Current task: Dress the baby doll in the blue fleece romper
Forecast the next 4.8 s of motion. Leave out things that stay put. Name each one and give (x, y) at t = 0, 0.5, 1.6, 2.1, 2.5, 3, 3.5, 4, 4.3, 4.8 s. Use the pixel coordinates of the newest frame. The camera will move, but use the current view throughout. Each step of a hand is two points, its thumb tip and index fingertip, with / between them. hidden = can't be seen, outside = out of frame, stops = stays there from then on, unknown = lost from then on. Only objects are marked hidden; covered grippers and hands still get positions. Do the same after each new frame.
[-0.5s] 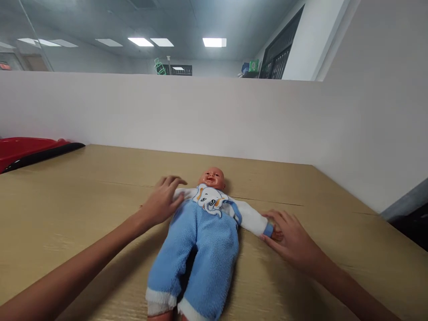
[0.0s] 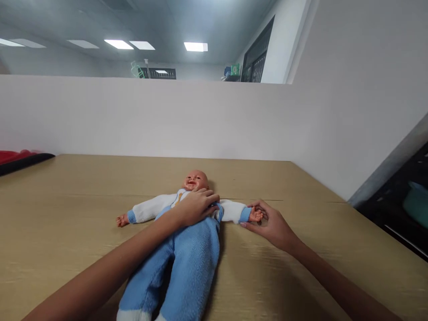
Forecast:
left hand: (218, 210)/(217, 210) (207, 213)/(205, 207) (212, 201)/(206, 201) (206, 197)/(205, 195) (202, 195)/(205, 194) (198, 196)/(202, 194) (224, 220)/(229, 201) (225, 187)/(221, 177) (221, 191)/(222, 178) (207, 174)/(207, 173)
right hand: (243, 225)/(249, 213) (213, 219)/(213, 211) unknown

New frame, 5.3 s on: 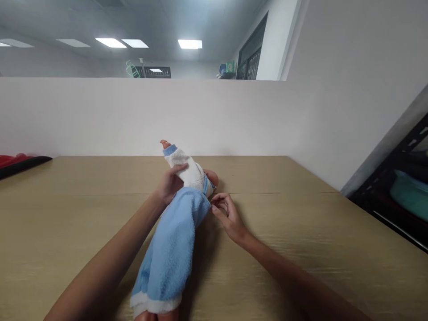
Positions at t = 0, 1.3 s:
baby doll in blue fleece romper: (183, 216) (165, 211)
left hand: (190, 167)/(196, 165) (171, 165)/(173, 163)
right hand: (213, 206)/(215, 201) (190, 214)/(187, 215)

